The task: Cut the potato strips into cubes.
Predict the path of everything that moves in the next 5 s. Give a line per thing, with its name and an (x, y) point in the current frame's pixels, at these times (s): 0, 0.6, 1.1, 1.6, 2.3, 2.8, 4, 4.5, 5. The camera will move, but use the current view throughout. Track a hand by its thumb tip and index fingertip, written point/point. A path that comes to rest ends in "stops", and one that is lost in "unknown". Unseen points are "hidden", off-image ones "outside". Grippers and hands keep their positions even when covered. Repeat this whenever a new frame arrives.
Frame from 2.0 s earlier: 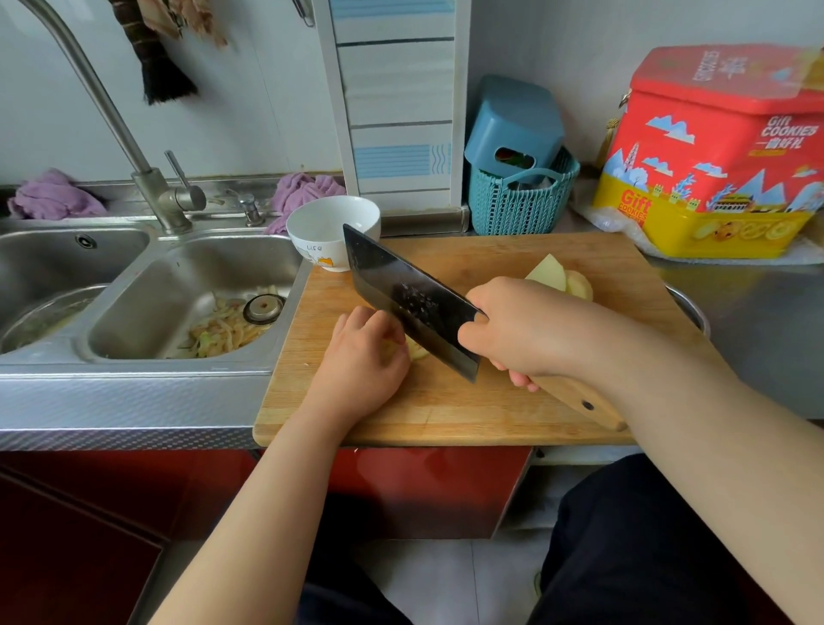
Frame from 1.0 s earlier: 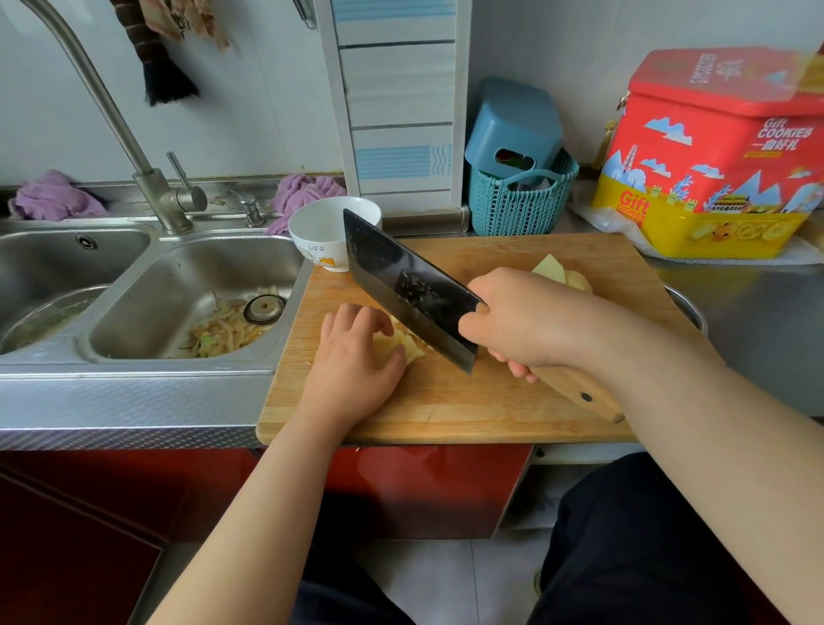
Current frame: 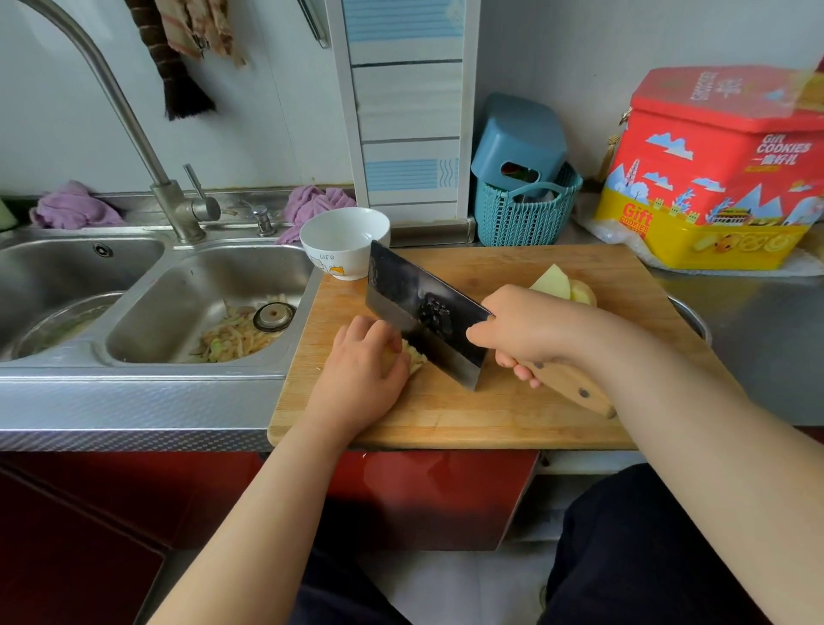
cleaver with wooden handle: (444, 322) (423, 324) (437, 325) (417, 326) (434, 319) (403, 327) (401, 328) (395, 334) (409, 316)
bunch of potato strips and cubes: (408, 357) (410, 363) (411, 363) (406, 366) (393, 363) (398, 371) (394, 373) (384, 375) (394, 373)
left hand: (406, 357)/(396, 349) (400, 355)/(398, 351) (398, 356)/(397, 349) (397, 358)/(396, 352) (395, 356)/(390, 353) (390, 361)/(389, 360) stops
right hand: (474, 328)/(484, 334) (455, 332)/(466, 344) (471, 339)/(472, 339) (452, 334)/(460, 344) (463, 333)/(469, 335) (437, 338)/(446, 348) (437, 338)/(444, 339) (431, 349)/(433, 352) (439, 329)/(451, 343)

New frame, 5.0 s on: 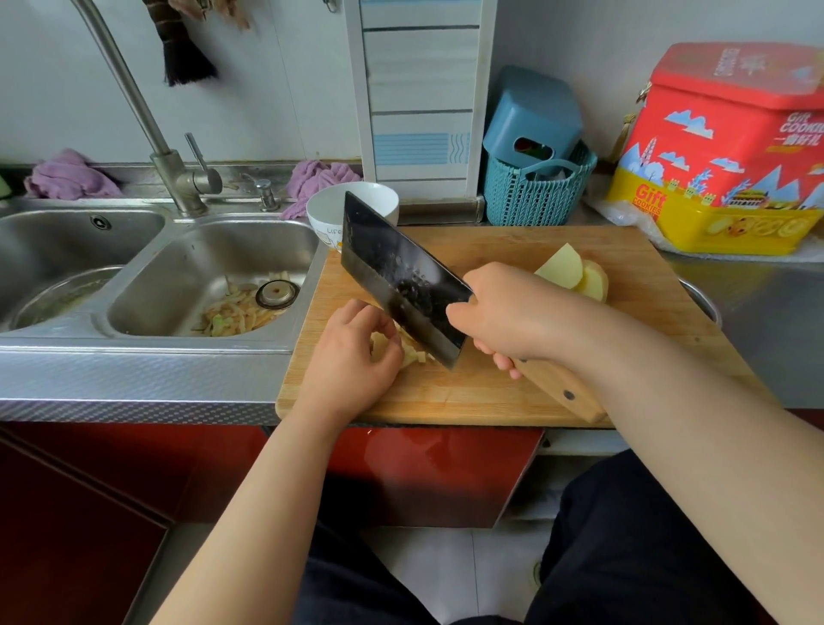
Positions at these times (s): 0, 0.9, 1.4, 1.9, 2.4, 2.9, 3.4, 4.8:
cleaver with wooden handle: (422, 290) (426, 309) (409, 308) (404, 311) (417, 299) (397, 325) (419, 309) (394, 314)
bunch of potato strips and cubes: (404, 349) (404, 356) (404, 360) (405, 364) (399, 355) (393, 354) (386, 353) (385, 369)
left hand: (397, 337)/(394, 338) (397, 345)/(391, 342) (388, 342)/(383, 340) (390, 345)/(384, 345) (381, 348)/(377, 347) (382, 353)/(375, 352) (374, 345)/(374, 349) (368, 355)/(365, 361)
right hand: (453, 304)/(464, 319) (458, 321)/(459, 328) (443, 314)/(452, 324) (441, 329)/(452, 338) (454, 314)/(462, 329) (431, 334)/(445, 351) (453, 322)/(452, 325) (429, 323)/(439, 338)

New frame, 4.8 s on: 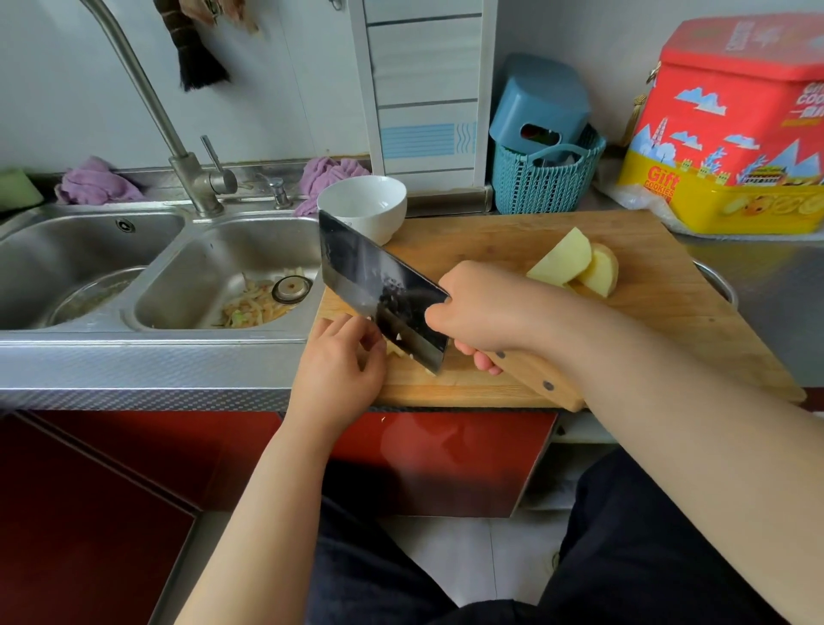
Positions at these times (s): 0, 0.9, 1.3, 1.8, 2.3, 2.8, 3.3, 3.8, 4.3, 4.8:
cleaver with wooden handle: (402, 299) (429, 265) (456, 263) (477, 243) (476, 239) (578, 215) (698, 209) (718, 212) (717, 214) (728, 210)
bunch of potato strips and cubes: (393, 349) (426, 317) stops
stack of potato slices: (560, 262) (560, 262) (560, 262) (560, 262) (560, 262) (560, 262) (560, 262) (650, 254) (604, 279) (623, 277)
left hand: (378, 341)/(375, 346) (395, 329)/(387, 310) (429, 340)/(403, 304) (424, 310)/(415, 300) (385, 301)/(390, 287) (476, 282)/(472, 227) (552, 322)/(583, 220) (569, 306)/(566, 245) (581, 311)/(535, 259) (588, 293)/(552, 260)
right hand: (435, 307)/(446, 321) (454, 288)/(459, 299) (470, 284)/(468, 295) (494, 275)/(499, 285) (507, 281)/(512, 286) (600, 263)/(604, 272) (710, 264)/(712, 273) (722, 272)/(735, 283) (725, 276)/(732, 286) (733, 272)/(737, 285)

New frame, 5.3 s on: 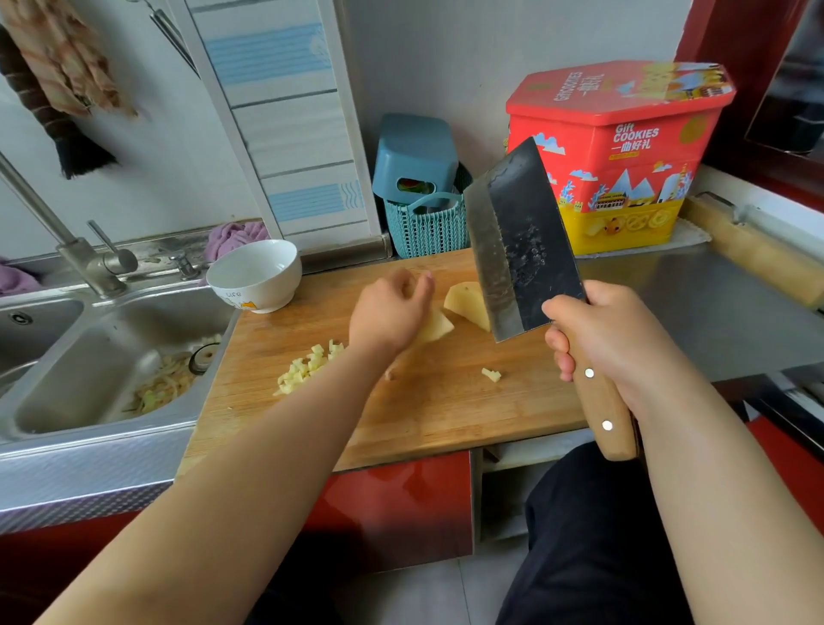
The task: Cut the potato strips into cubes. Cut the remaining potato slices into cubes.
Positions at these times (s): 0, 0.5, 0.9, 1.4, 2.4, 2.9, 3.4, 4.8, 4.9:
cleaver with wooden handle: (530, 255) (339, 353) (282, 397) (296, 394) (462, 291) (470, 332) (487, 291) (443, 329) (451, 329)
bunch of potato strips and cubes: (309, 367) (309, 367) (319, 357) (359, 344) (427, 322) hidden hidden (427, 297) (427, 297)
stack of potato slices: (425, 325) (218, 307) (177, 330) (182, 338) (305, 375) (324, 373) (326, 371) (297, 368) (297, 368)
left hand: (434, 268)/(422, 293) (212, 250)/(230, 268) (178, 270)/(172, 298) (181, 281)/(182, 306) (310, 317)/(299, 320) (338, 321)/(323, 323) (338, 319)/(327, 319) (503, 323)/(519, 302) (496, 318)/(511, 292)
right hand: (549, 308)/(553, 319) (381, 370)/(387, 373) (315, 404)/(316, 408) (337, 395)/(335, 403) (485, 306)/(485, 311) (521, 342)/(532, 344) (529, 297)/(527, 301) (483, 356)/(516, 323) (487, 358)/(521, 325)

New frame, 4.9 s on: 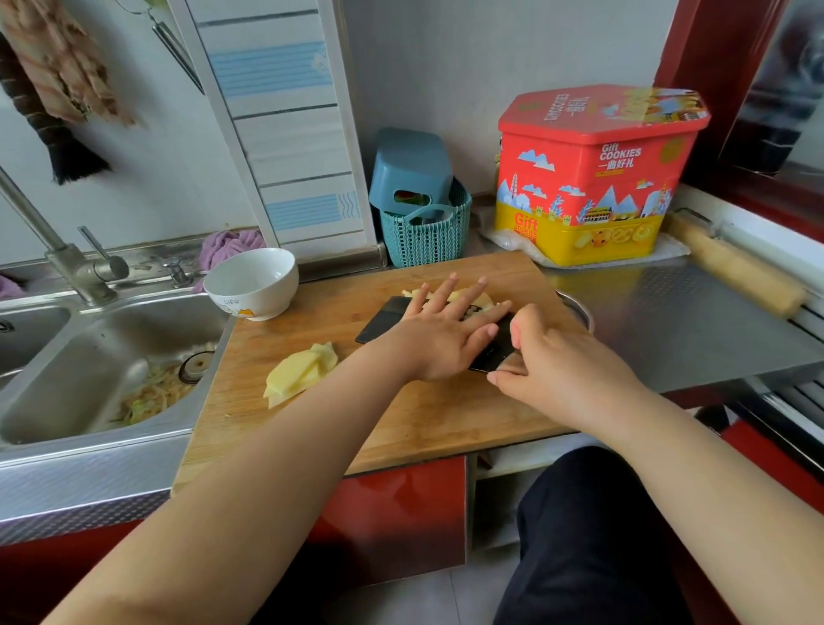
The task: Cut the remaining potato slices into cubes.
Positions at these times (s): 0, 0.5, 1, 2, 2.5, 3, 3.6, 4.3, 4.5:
cleaver with wooden handle: (451, 335) (488, 342) (484, 312) (413, 318) (390, 330) (402, 328) (398, 323) (397, 325) (401, 336)
stack of potato slices: (300, 374) (300, 374) (300, 374) (308, 366) (298, 367) (305, 380) (317, 373) (328, 374) (331, 375)
half-round potato slice: hidden hidden hidden hidden hidden (312, 347) (306, 337) (283, 325) (283, 325)
small potato slice: hidden hidden hidden hidden hidden hidden (324, 352) (301, 343) (295, 340)
left hand: (493, 325)/(506, 301) (440, 295)/(442, 280) (390, 281)/(401, 294) (329, 366)/(297, 323) (318, 386)/(302, 334) (336, 399)/(327, 366) (345, 382)/(332, 354) (357, 348)/(334, 333) (361, 394)/(331, 347)
right hand: (486, 363)/(518, 331) (512, 368)/(551, 342) (514, 349)/(557, 334) (435, 345)/(439, 332) (404, 341)/(413, 311) (413, 338)/(424, 308) (408, 338)/(423, 305) (408, 338)/(419, 311) (416, 349)/(421, 327)

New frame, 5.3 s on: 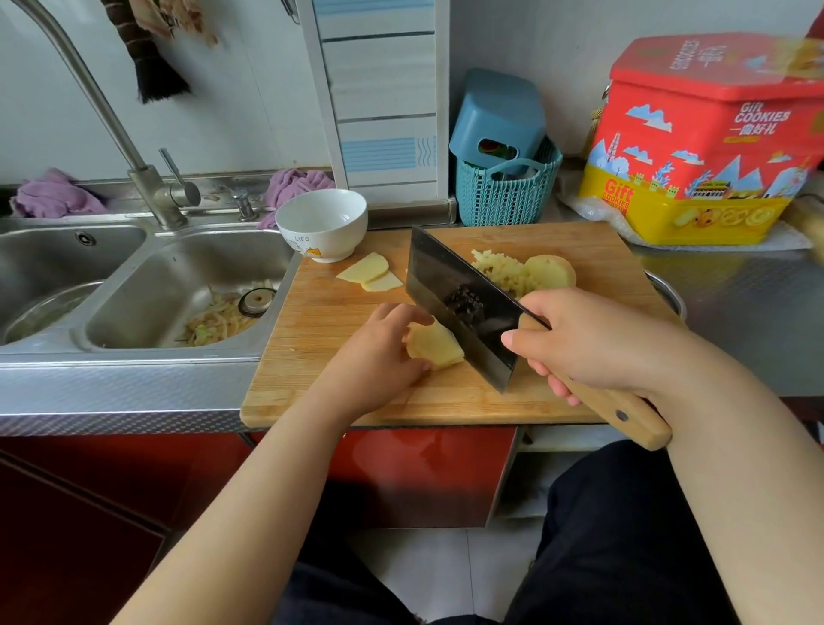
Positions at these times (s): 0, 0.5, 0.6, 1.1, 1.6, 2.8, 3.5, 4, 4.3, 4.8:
cleaver with wooden handle: (474, 313) (462, 309) (465, 307) (460, 301) (456, 284) (459, 289) (450, 306) (448, 294) (441, 299) (453, 306)
left hand: (433, 365)/(432, 318) (454, 366)/(432, 318) (453, 367)/(432, 324) (453, 340)/(432, 332) (437, 329)/(437, 330) (429, 334)/(430, 338) (431, 338)/(428, 337) (424, 336)/(424, 338) (425, 336)/(425, 337) (426, 343)/(424, 343)
right hand: (500, 332)/(519, 338) (492, 326)/(512, 336) (501, 324)/(515, 332) (501, 324)/(521, 326) (501, 306)/(507, 302) (506, 311)/(518, 321) (492, 332)/(507, 339) (495, 314)/(513, 329) (484, 315)/(505, 330) (497, 332)/(509, 342)

